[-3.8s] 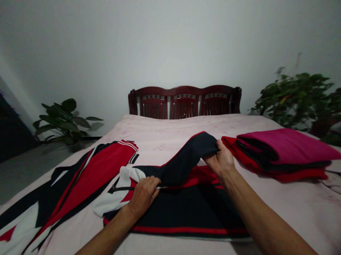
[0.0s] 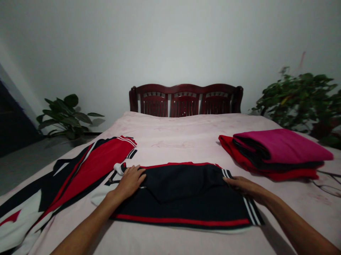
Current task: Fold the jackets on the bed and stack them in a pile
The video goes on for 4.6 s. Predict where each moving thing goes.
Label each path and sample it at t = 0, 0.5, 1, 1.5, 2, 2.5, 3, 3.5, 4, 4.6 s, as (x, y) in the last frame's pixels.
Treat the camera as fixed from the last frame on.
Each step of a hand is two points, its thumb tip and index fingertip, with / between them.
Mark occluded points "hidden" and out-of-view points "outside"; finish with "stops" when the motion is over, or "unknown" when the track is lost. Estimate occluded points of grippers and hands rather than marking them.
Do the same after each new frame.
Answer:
red, navy and white track jacket: (181, 195) (184, 200) (178, 203) (171, 196) (168, 193) (166, 196) (171, 197) (171, 200) (171, 197) (159, 195)
left hand: (146, 177)/(146, 171) (192, 193)/(190, 178) (175, 165)/(186, 161) (155, 171)/(154, 166) (154, 173)/(159, 171) (186, 175)/(190, 171) (187, 159)/(187, 160) (187, 172)/(187, 164) (180, 182)/(179, 172) (139, 164)/(141, 160)

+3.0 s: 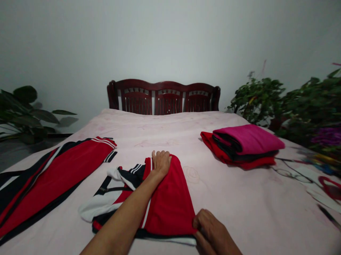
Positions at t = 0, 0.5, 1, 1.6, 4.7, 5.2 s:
red, navy and white track jacket: (155, 198) (154, 202) (153, 199) (140, 200) (251, 132) (251, 132)
left hand: (171, 157)/(171, 158) (171, 170)/(171, 162) (163, 182)/(163, 171) (117, 168)/(120, 163) (130, 202)/(139, 194) (73, 192)/(70, 176)
right hand: (196, 229)/(195, 234) (198, 190)/(192, 185) unknown

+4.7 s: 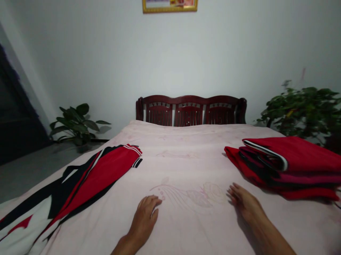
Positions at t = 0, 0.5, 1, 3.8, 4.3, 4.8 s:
red, navy and white track jacket with badge: (85, 184) (85, 184) (83, 187) (172, 217) (181, 192) (189, 181)
left hand: (155, 209)/(162, 203) (110, 189)/(109, 176) (105, 167)/(104, 168) (123, 195)/(121, 200) (133, 155)/(133, 149) unknown
right hand: (234, 187)/(235, 184) (211, 191)/(210, 189) (212, 191)/(209, 189) (220, 190)/(216, 177) (248, 163)/(244, 158) (227, 179)/(230, 179)

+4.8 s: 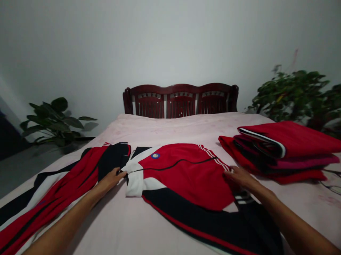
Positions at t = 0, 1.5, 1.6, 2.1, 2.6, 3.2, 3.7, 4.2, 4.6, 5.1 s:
red, navy and white track jacket with badge: (184, 177) (188, 191) stops
right hand: (224, 170)/(226, 170) (256, 196)/(251, 188) (259, 200)/(255, 191) (263, 202)/(257, 192) stops

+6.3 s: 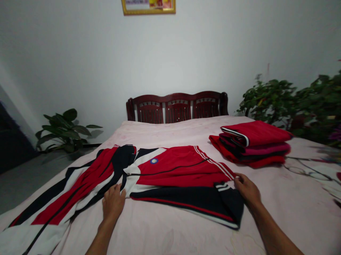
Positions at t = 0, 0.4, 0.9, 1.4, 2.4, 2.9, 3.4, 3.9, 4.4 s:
red, navy and white track jacket with badge: (181, 176) (181, 176) (181, 176) (181, 176) (179, 177) (180, 179) (177, 178) (177, 184) (175, 184)
left hand: (122, 189)/(121, 184) (122, 189)/(121, 185) (122, 189)/(121, 185) (122, 189)/(121, 185) (138, 201)/(142, 187) (128, 192)/(132, 188) (133, 197)/(139, 193) (126, 198)/(131, 200) (141, 161)/(137, 156)
right hand: (236, 178)/(234, 174) (236, 178)/(234, 174) (235, 178)/(234, 174) (235, 178)/(234, 173) (226, 188)/(225, 179) (236, 192)/(224, 184) (221, 191)/(214, 181) (235, 200)/(230, 198) (199, 155)/(204, 151)

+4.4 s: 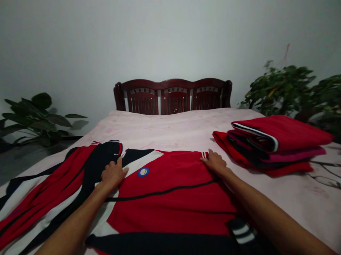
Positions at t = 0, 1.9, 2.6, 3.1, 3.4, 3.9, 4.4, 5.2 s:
red, navy and white track jacket with badge: (170, 198) (176, 204) (170, 175) (170, 177) (169, 178) (169, 177) (170, 176) (170, 187)
left hand: (126, 166)/(121, 158) (108, 243)/(117, 236) (118, 189)/(124, 182) (111, 191)/(119, 184) (104, 199)/(111, 196) (100, 203)/(106, 201) (99, 209)/(106, 204) (107, 222)/(120, 210)
right hand: (203, 157)/(208, 152) outside/(252, 241) (218, 170)/(214, 168) (231, 157)/(231, 151) (250, 178)/(242, 175) (243, 178)/(240, 174) unknown

